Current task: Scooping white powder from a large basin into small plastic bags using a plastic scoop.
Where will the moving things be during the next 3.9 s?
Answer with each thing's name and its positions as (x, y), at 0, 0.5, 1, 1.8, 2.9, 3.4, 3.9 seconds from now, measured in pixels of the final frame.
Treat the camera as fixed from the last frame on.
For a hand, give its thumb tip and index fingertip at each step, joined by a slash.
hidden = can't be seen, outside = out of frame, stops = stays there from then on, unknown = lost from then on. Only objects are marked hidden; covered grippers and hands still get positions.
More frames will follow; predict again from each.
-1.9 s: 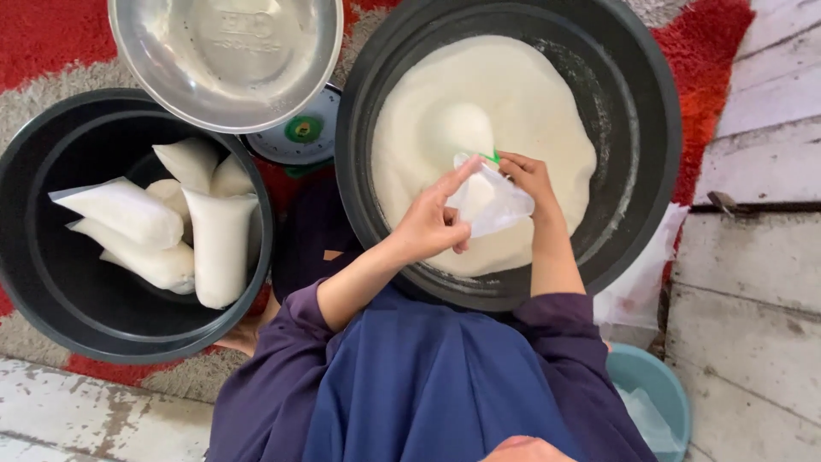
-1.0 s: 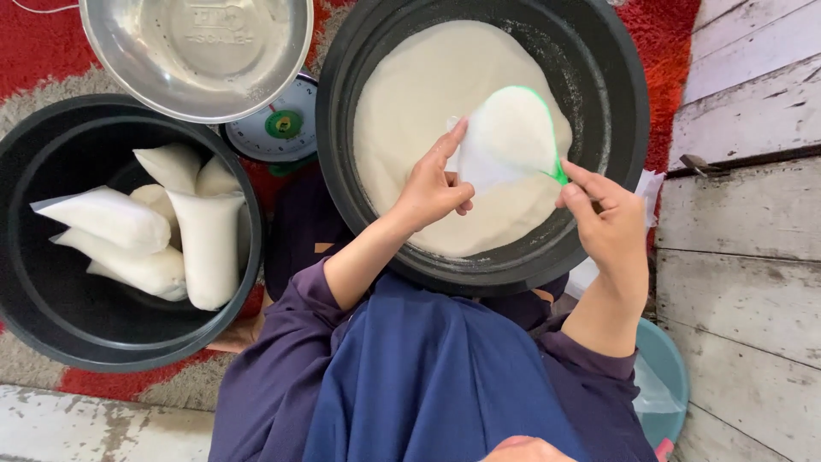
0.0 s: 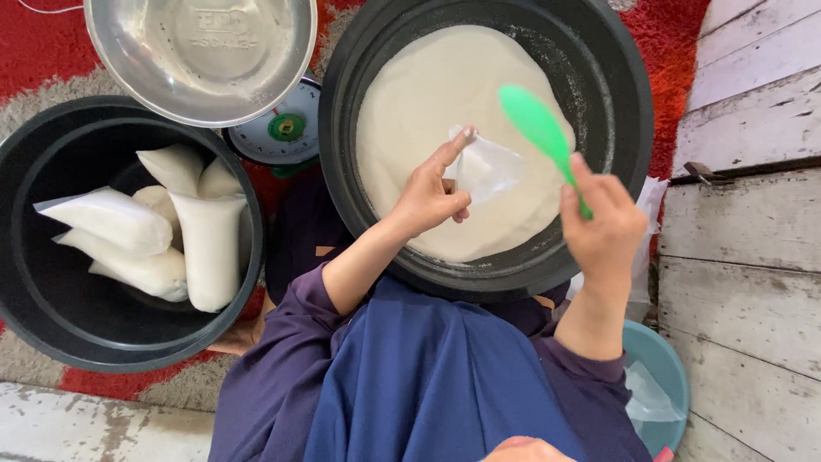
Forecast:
green plastic scoop: (546, 136) (469, 142) (500, 128) (507, 161) (493, 194) (543, 152) (521, 165)
clear plastic bag of white powder: (485, 168) (471, 179) (468, 169) (470, 166) (461, 176) (468, 174) (470, 168)
left hand: (458, 196)/(469, 129) (441, 205)/(458, 139) (440, 198)/(449, 125) (449, 196)/(452, 125) (434, 202)/(447, 134) (442, 200)/(451, 129) (443, 199)/(453, 129)
right hand: (574, 183)/(571, 158) (508, 177)/(502, 158) (530, 159)/(526, 141) (548, 195)/(540, 176) (510, 202)/(506, 195) (576, 196)/(574, 169) (556, 201)/(557, 180)

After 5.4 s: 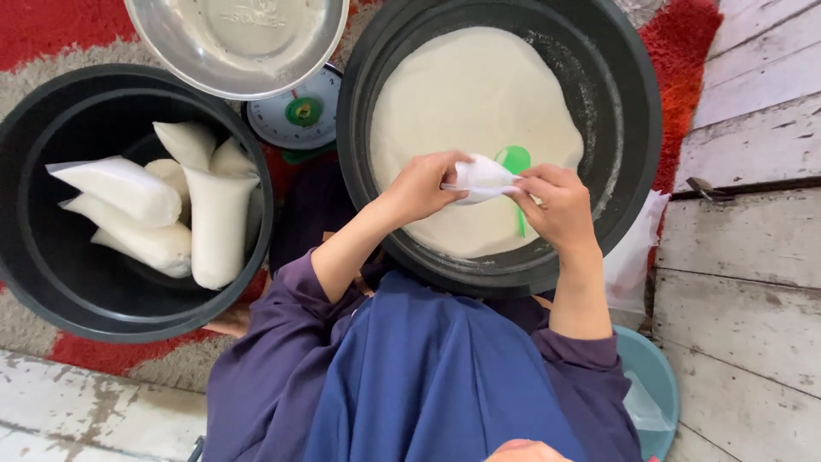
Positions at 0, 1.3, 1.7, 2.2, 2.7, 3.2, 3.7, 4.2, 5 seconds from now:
clear plastic bag of white powder: (482, 178) (534, 176) (546, 192) (534, 195) (545, 208) (528, 199) (530, 201) (545, 206) (540, 202)
left hand: (472, 184)/(472, 174) (483, 141)/(480, 155) (503, 171)/(527, 154) (502, 150)/(513, 153) (496, 173)/(493, 191) (469, 173)/(473, 187) (477, 133)/(478, 117) (444, 163)/(468, 172) (469, 179)/(499, 195)
right hand: (500, 198)/(521, 164) (591, 173)/(550, 180) (640, 204)/(583, 204) (608, 207)/(546, 218) (674, 206)/(609, 223) (614, 225)/(551, 225) (624, 229)/(556, 233) (682, 262)/(608, 243) (659, 255)/(587, 240)

